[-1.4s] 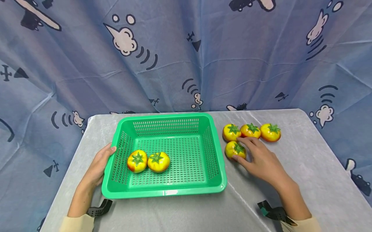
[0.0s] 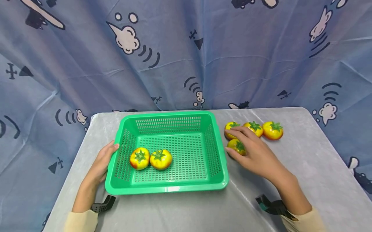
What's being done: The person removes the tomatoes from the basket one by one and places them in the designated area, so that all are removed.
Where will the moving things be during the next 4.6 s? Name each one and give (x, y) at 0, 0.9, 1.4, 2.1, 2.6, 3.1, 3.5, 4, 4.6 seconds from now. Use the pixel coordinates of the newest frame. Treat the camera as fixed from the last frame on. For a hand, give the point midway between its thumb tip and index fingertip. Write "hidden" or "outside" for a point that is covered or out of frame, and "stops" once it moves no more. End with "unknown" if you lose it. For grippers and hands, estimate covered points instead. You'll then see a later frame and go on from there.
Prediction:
right hand: (231, 141) (219, 137) (209, 134) (192, 138) (179, 143) (170, 150) (166, 157) (165, 164) (165, 164)

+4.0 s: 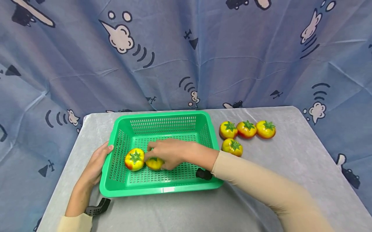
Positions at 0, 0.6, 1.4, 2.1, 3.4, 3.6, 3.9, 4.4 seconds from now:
yellow-red tomato: (156, 160) (157, 162) (158, 159) (166, 152) (191, 143) (194, 142) (197, 141) (211, 137)
right hand: (161, 164) (161, 164) (162, 161) (169, 155) (194, 144) (197, 143) (201, 143) (215, 139)

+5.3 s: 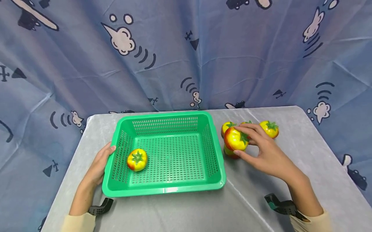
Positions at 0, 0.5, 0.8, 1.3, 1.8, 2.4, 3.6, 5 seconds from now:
yellow-red tomato: (236, 139) (243, 139) (245, 139) (251, 140) (253, 143) (257, 144) (255, 147) (253, 148)
right hand: (241, 140) (247, 140) (248, 140) (253, 140) (255, 143) stops

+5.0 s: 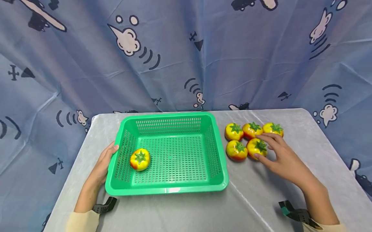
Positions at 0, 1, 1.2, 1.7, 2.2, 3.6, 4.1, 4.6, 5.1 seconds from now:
right hand: (261, 146) (244, 141) (237, 139) (220, 133) (201, 134) (171, 140) (162, 147) (155, 148) (146, 153)

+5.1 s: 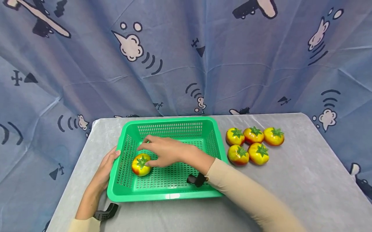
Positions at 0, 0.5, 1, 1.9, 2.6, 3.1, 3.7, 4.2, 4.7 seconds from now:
right hand: (149, 158) (144, 164) (144, 166) (147, 173) (146, 170) (146, 169) (147, 167) stops

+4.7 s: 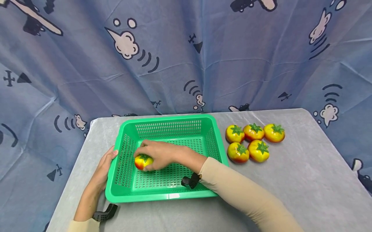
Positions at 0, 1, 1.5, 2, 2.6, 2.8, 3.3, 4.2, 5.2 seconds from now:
yellow-red tomato: (144, 160) (155, 151) (171, 145) (186, 144) (207, 144) (213, 144) (225, 143) (243, 136) (244, 134)
right hand: (146, 164) (157, 154) (173, 149) (189, 148) (209, 148) (215, 147) (227, 146) (244, 138) (247, 136)

